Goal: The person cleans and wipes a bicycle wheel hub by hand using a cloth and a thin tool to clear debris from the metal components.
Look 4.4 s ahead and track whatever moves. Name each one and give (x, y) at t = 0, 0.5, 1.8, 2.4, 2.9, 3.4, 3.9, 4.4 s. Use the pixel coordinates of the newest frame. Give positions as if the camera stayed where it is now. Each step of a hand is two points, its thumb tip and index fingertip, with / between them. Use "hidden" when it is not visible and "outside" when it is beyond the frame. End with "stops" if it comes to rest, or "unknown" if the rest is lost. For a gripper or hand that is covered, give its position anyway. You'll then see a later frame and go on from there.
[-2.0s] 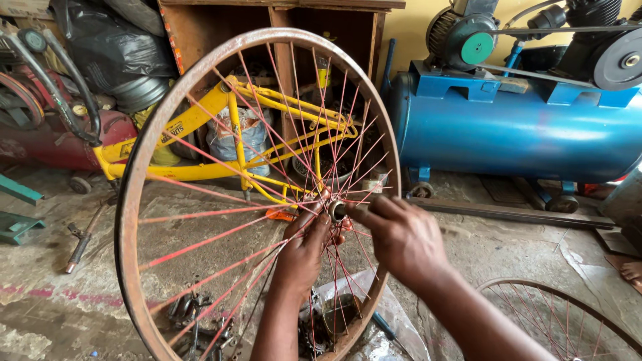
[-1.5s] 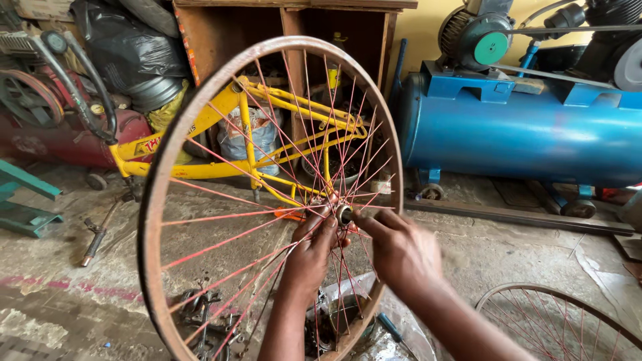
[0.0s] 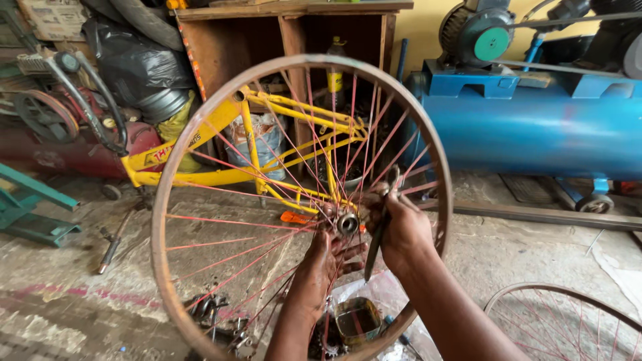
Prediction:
thin cleaning brush: (379, 231) (368, 168) (388, 211) (425, 208) (358, 232) (359, 228) (369, 218) (368, 216)
left hand: (320, 232)/(339, 214) (356, 263)/(353, 280) (337, 228)/(339, 208) (343, 229)/(346, 209) (342, 227)/(336, 211) (339, 227)/(340, 210) (341, 226)/(347, 210) (341, 226)/(348, 212)
right hand: (389, 191)/(378, 193) (373, 170)/(363, 179) (391, 217)/(378, 202) (377, 233)/(356, 219) (370, 238)/(355, 222) (364, 230)/(346, 219) (367, 229)/(349, 216) (376, 223)/(350, 214)

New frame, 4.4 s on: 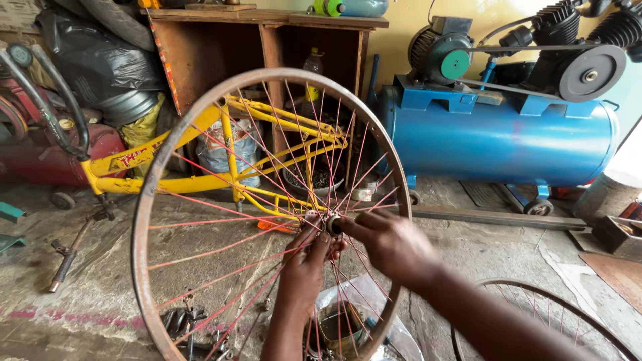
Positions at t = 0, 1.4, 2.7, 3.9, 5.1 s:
rusty bicycle wheel with red spokes: (323, 222) (314, 224) (310, 224) (273, 255) (319, 229)
thin cleaning brush: (353, 223) (339, 228) (372, 225) (355, 316) (364, 220)
left hand: (327, 234)/(333, 220) (317, 238)/(322, 224) (309, 239)/(315, 224) (280, 266)/(278, 252) (321, 239)/(323, 225)
right hand: (361, 230)/(336, 222) (347, 231)/(335, 226) (375, 233)/(368, 223) (346, 328)/(345, 331) (366, 224)/(359, 216)

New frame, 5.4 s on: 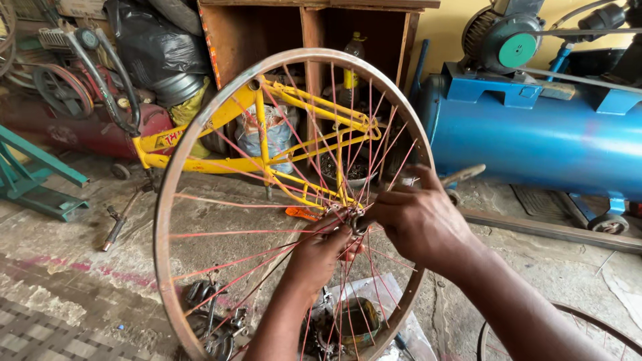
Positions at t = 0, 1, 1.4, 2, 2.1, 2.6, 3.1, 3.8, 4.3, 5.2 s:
rusty bicycle wheel with red spokes: (343, 219) (341, 207) (342, 209) (347, 211) (348, 214) (349, 225) (350, 220) (342, 211) (367, 215) (374, 210)
thin cleaning brush: (429, 185) (370, 224) (366, 231) (391, 203) (427, 189) (375, 224) (379, 223) (398, 241) (397, 199) (356, 190)
left hand: (349, 228)/(354, 214) (345, 220)/(346, 205) (347, 216)/(354, 204) (347, 219)/(353, 206) (350, 223)/(353, 207) (356, 236)/(362, 221) (353, 233)/(355, 219) (341, 223)/(341, 210) (365, 240)/(380, 249) (369, 259)/(360, 218)
right hand: (381, 217)/(365, 219) (377, 230)/(373, 227) (374, 235)/(370, 233) (384, 211)/(378, 205) (379, 212)/(372, 209) (382, 224)/(371, 230) (380, 219)/(372, 221) (390, 210)/(381, 214) (397, 172)/(389, 180) (364, 188)/(364, 181)

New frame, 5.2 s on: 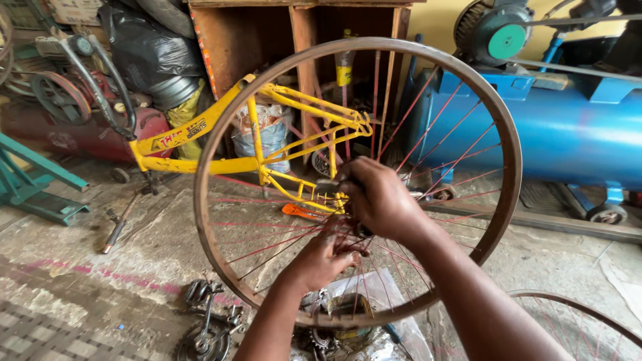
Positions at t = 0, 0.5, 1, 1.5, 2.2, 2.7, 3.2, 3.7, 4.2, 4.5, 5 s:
rusty bicycle wheel with red spokes: (359, 206) (357, 206) (341, 196) (343, 196) (332, 200) (334, 201) (332, 200) (333, 199) (330, 197) (339, 200) (349, 202)
thin cleaning brush: (339, 187) (420, 150) (383, 214) (371, 201) (359, 222) (359, 219) (367, 215) (364, 209) (364, 208) (390, 199) (401, 193)
left hand: (357, 254)/(348, 214) (351, 236)/(336, 213) (347, 222)/(348, 218) (344, 214)/(328, 212) (343, 221)/(320, 222) (341, 220)/(320, 229) (341, 221)/(320, 230) (340, 220)/(317, 228) (337, 216)/(317, 219) (343, 220)/(334, 225) (348, 225)/(334, 225)
right hand: (347, 184)/(346, 177) (418, 145)/(417, 139) (388, 219)/(378, 205) (381, 212)/(363, 201) (365, 229)/(356, 219) (374, 228)/(364, 219) (372, 227)/(362, 219) (372, 222)/(363, 212) (375, 222)/(368, 211) (387, 205)/(381, 197) (383, 201)/(377, 191)

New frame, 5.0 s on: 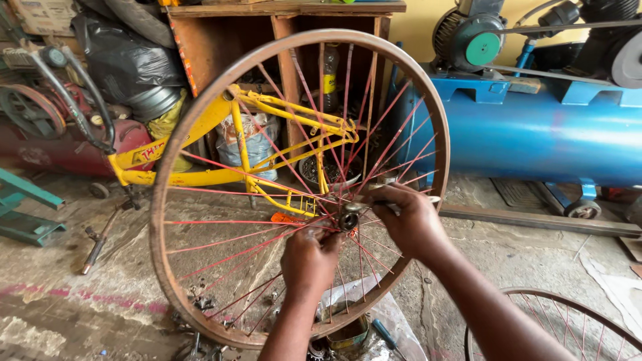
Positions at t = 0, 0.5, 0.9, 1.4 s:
thin cleaning brush: (391, 202) (384, 200) (395, 182) (395, 179)
right hand: (374, 211)/(367, 201) (371, 207)/(364, 199) (368, 199)/(359, 194) (374, 196)/(356, 203)

